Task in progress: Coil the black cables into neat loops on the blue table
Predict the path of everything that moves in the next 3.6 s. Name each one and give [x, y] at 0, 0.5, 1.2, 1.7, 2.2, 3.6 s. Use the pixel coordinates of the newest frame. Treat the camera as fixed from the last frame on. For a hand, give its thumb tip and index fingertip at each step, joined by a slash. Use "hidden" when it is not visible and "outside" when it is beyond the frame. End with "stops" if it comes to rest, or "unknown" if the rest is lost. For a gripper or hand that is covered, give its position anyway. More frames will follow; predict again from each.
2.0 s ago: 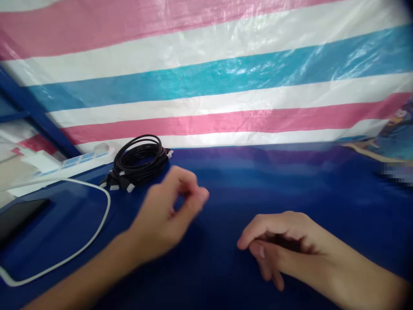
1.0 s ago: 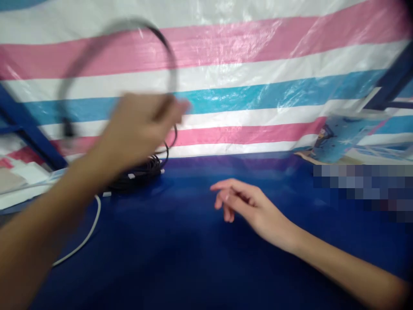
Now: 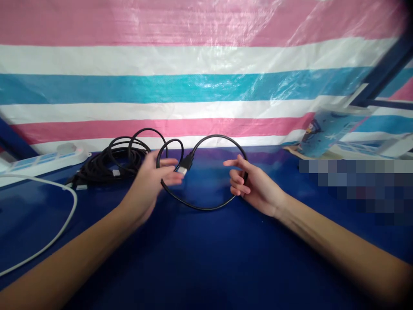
black HDMI cable: [190, 171] [183, 176] [180, 167] [154, 173] [158, 172] [154, 194]
left hand: [176, 166]/[168, 150] [197, 180]/[195, 163] [179, 167]/[179, 168] [150, 145]/[155, 161] [164, 156]/[173, 175] [196, 202]/[179, 226]
right hand: [237, 155]/[226, 165] [220, 167]/[213, 172] [205, 197]/[194, 188] [217, 183]/[205, 170] [216, 171]/[201, 183] [206, 176]/[200, 168]

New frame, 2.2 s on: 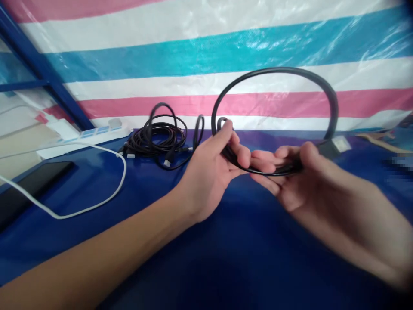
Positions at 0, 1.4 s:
black HDMI cable: [248, 129] [237, 158]
left hand: [229, 121]/[241, 144] [287, 175]/[276, 199]
right hand: [299, 144]/[281, 157] [271, 153]/[259, 144]

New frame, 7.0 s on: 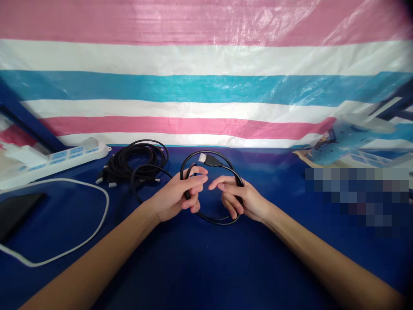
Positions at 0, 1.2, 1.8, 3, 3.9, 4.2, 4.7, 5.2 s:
black HDMI cable: [203, 185] [212, 200] [215, 194] [216, 171] [194, 171] [215, 176] [221, 194] [211, 214]
left hand: [209, 175]/[210, 173] [215, 173]/[211, 173] [212, 177]/[204, 168] [205, 178]/[205, 177] [176, 164]/[172, 161] [206, 178]/[206, 177] [206, 184]/[205, 183] [209, 185]/[209, 184]
right hand: [218, 184]/[210, 189] [221, 187]/[216, 189] [224, 188]/[220, 187] [228, 179]/[228, 179] [245, 185]/[216, 164] [230, 176]/[222, 178] [235, 187]/[231, 188] [219, 200]/[213, 189]

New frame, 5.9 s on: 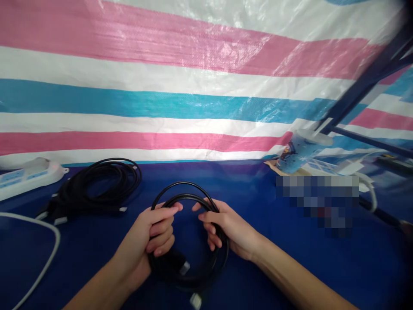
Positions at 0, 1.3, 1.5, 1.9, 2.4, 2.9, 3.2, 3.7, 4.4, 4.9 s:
black HDMI cable: [188, 237] [169, 204] [164, 195] [185, 214] [189, 231] [195, 254] [191, 241] [204, 272] [190, 251] [193, 231]
left hand: [178, 206]/[182, 208] [150, 185]/[151, 185] [135, 180]/[138, 179] [160, 190]/[165, 197] [184, 209]/[183, 212] [197, 220]/[189, 227] [177, 196]/[179, 214] [180, 255]/[211, 264] [190, 244]/[187, 249] [185, 240]/[174, 242]
right hand: [199, 214]/[194, 207] [214, 182]/[209, 180] [216, 184]/[203, 185] [238, 181]/[201, 186] [200, 214]/[196, 213] [195, 220]/[199, 232] [204, 198]/[191, 198] [199, 237]/[200, 251] [189, 224]/[198, 239] [217, 217]/[235, 258]

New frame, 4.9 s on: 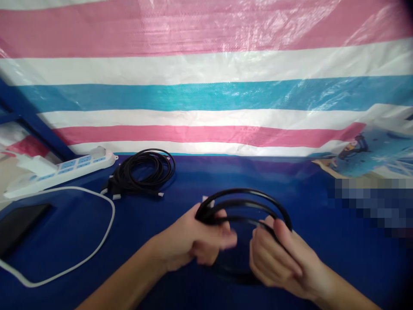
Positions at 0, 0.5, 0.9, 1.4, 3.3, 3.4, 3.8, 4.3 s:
black HDMI cable: [244, 232] [232, 249] [229, 222] [240, 242] [193, 143] [221, 161] [263, 123] [259, 125]
left hand: [240, 240]/[224, 239] [233, 218]/[225, 218] [218, 199]/[208, 196] [224, 199]/[227, 212] [217, 62]/[236, 99] unknown
right hand: [276, 223]/[295, 272] [242, 213]/[231, 196] [246, 205]/[237, 214] [233, 213]/[232, 194] [215, 146]/[213, 133] [221, 142]/[227, 149] [270, 111]/[272, 119] [265, 110]/[273, 117]

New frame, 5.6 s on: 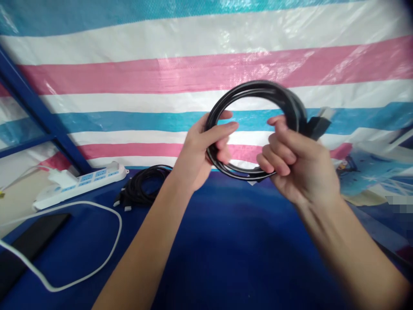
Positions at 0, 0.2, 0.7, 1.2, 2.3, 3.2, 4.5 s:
black HDMI cable: [257, 131] [257, 130] [248, 143] [244, 189] [225, 185] [248, 181] [254, 190]
left hand: [237, 121]/[234, 125] [241, 112]/[254, 137] [223, 104]/[224, 148] [237, 183]/[226, 195] [214, 171]/[218, 175] [219, 175]/[219, 173] [246, 177]/[244, 169]
right hand: [270, 124]/[270, 124] [264, 131]/[264, 132] [252, 156]/[255, 156] [243, 183]/[244, 183] [225, 175]/[225, 182] [245, 190]/[247, 183] [262, 183]/[261, 175]

